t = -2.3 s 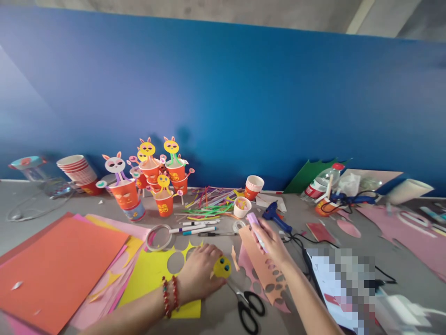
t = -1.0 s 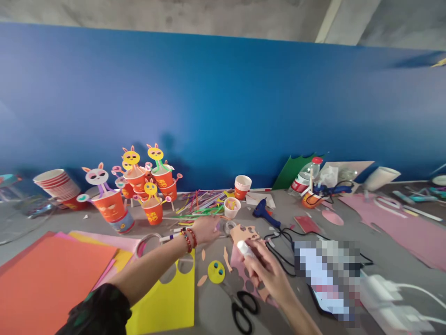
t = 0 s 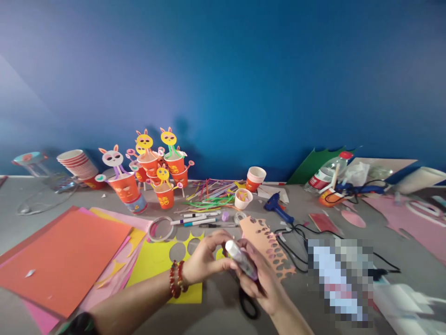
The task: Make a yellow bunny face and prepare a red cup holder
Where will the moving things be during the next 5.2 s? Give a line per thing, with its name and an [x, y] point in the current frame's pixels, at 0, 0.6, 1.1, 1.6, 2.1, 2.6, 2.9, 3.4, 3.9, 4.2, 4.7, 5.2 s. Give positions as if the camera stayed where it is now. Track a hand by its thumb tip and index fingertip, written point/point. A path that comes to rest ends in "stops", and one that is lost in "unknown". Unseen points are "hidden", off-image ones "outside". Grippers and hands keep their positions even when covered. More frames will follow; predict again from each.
white and purple glue stick: [242, 261] [268, 250] [250, 246] [259, 257] [235, 272] [235, 266] [232, 267] [234, 261] [233, 262] [231, 265] [236, 260] [239, 258]
left hand: [237, 265]/[236, 248] [226, 266]/[228, 256] [217, 240]/[222, 248] [216, 245]/[224, 248] [216, 253]/[225, 246] [215, 256]/[224, 248] [214, 258]/[224, 253] [218, 255]/[223, 266] [219, 255]/[226, 264] [219, 256]/[225, 265] [218, 256]/[223, 266] [217, 257]/[226, 259]
right hand: [245, 243]/[238, 251] [269, 247]/[264, 243] [240, 249]/[245, 235] [248, 253]/[250, 246] [230, 265]/[225, 255] [228, 259]/[223, 248] [226, 259]/[221, 250] [226, 257]/[222, 249] [225, 258]/[222, 250] [225, 258]/[221, 250] [228, 256]/[225, 248] [230, 254]/[228, 247]

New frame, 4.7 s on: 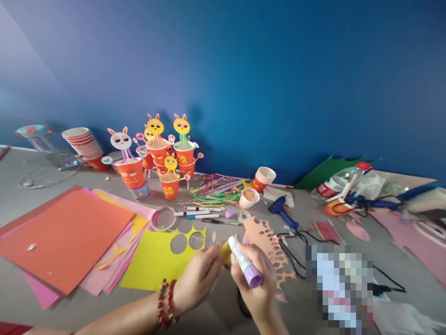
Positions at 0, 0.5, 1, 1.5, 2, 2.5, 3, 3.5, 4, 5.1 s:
white and purple glue stick: [244, 262] [247, 260] [249, 263] [250, 266] [248, 268] [239, 271] [244, 264] [248, 262] [270, 259] [239, 257]
yellow paper bunny face: [225, 251] [226, 250] [227, 251] [226, 251] [226, 252] [228, 247] [225, 253] [226, 251] [225, 249] [239, 277]
left hand: [224, 254]/[228, 265] [223, 255]/[232, 258] [223, 256]/[232, 245] [223, 256]/[233, 244] [223, 256]/[232, 244] [226, 257]/[236, 246] [225, 256]/[233, 259] [223, 257]/[234, 245] [223, 249]/[232, 245] [233, 276]/[249, 278]
right hand: [235, 256]/[234, 248] [238, 254]/[237, 247] [239, 257]/[238, 250] [241, 260]/[241, 252] [240, 260]/[239, 252] [233, 262]/[232, 254] [234, 258]/[233, 252] [239, 257]/[237, 250] [261, 254]/[260, 257] [254, 261]/[252, 256]

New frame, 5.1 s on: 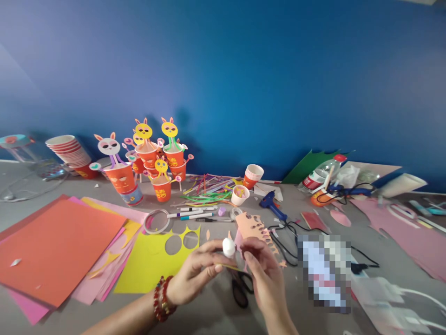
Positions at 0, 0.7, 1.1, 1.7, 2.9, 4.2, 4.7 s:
white and purple glue stick: [229, 248] [230, 250] [231, 250] [225, 243] [224, 209] stops
purple glue stick cap: [222, 210] [222, 210] [222, 210] [232, 223] [229, 201] [224, 202] [224, 202]
yellow paper bunny face: [229, 267] [227, 264] [228, 263] [221, 254] [204, 228] [207, 231] [207, 230]
left hand: [222, 267]/[238, 267] [223, 262]/[237, 274] [224, 261]/[234, 275] [216, 251]/[224, 266] [201, 227]/[207, 220] [203, 231]/[207, 227] [204, 231]/[209, 231]
right hand: [243, 252]/[242, 247] [261, 233]/[259, 234] [233, 216]/[231, 211] [235, 218]/[230, 214] [230, 202]/[226, 196] [246, 194]/[242, 194] [241, 203]/[237, 203]

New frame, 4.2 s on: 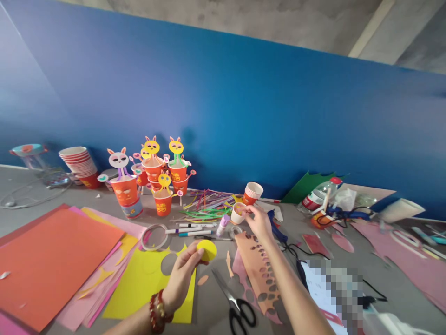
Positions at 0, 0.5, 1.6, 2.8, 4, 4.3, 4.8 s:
yellow paper bunny face: [206, 250] [206, 249] [197, 252] [193, 252] [209, 272] [213, 272] [215, 276]
pink paper bunny ear: [203, 280] [203, 280] hidden [210, 285] [220, 281] hidden hidden
left hand: [202, 249]/[206, 245] [203, 249]/[208, 250] [194, 252]/[200, 257] [190, 255]/[200, 247] [194, 277]/[212, 265] [197, 282]/[208, 260] [187, 256]/[178, 278]
right hand: [246, 212]/[242, 212] [241, 221]/[237, 222] [206, 280]/[202, 282] [216, 285]/[209, 292] [219, 278]/[221, 292] [224, 276]/[227, 289] [227, 277]/[232, 292]

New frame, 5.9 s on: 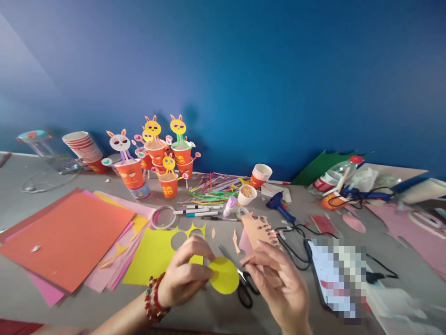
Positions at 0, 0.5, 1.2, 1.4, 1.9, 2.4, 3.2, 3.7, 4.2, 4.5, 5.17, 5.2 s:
yellow paper bunny face: [224, 274] [223, 279] [222, 274] [220, 275] [220, 272] [221, 267] [223, 251] stops
left hand: [207, 274]/[216, 277] [204, 276]/[214, 277] [208, 269]/[214, 274] [207, 267]/[214, 256] [204, 267]/[212, 269] [208, 262]/[214, 266] [219, 251]/[212, 251] stops
right hand: [253, 264]/[255, 248] [250, 269]/[252, 264] [244, 276]/[243, 280] [243, 276]/[242, 280] [244, 274]/[243, 278] [246, 271]/[245, 275] [236, 240]/[240, 247] [233, 241]/[239, 247] [231, 242]/[236, 247] [230, 243]/[233, 244] [228, 244]/[235, 238] [228, 244]/[235, 238]

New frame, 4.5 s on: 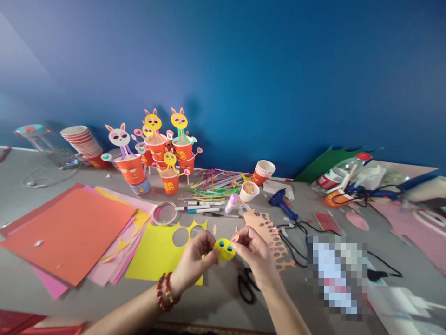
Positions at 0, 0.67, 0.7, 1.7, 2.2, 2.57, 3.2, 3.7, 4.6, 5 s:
yellow paper bunny face: [224, 249] [225, 249] [225, 249] [225, 249] [208, 228] [207, 226] [208, 228] stops
pink paper bunny ear: [235, 238] [235, 238] [235, 238] [235, 236] [216, 214] [214, 214] [215, 215] [216, 216] stops
pink paper bunny ear: [215, 229] [215, 229] [215, 229] [215, 229] hidden hidden hidden hidden [224, 244] [224, 246]
left hand: [223, 249]/[213, 250] [223, 249]/[214, 250] [223, 249]/[214, 250] [223, 248]/[215, 250] [206, 230]/[200, 232] [204, 227]/[199, 230] [204, 228]/[199, 230] [205, 230]/[200, 232] stops
right hand: [232, 241]/[235, 242] [230, 241]/[237, 236] [230, 241]/[237, 235] [232, 241]/[236, 236] [233, 232]/[231, 237] [221, 234]/[214, 233] [223, 234]/[221, 234] [225, 237]/[221, 238] [231, 243]/[227, 244] [232, 245]/[229, 246]

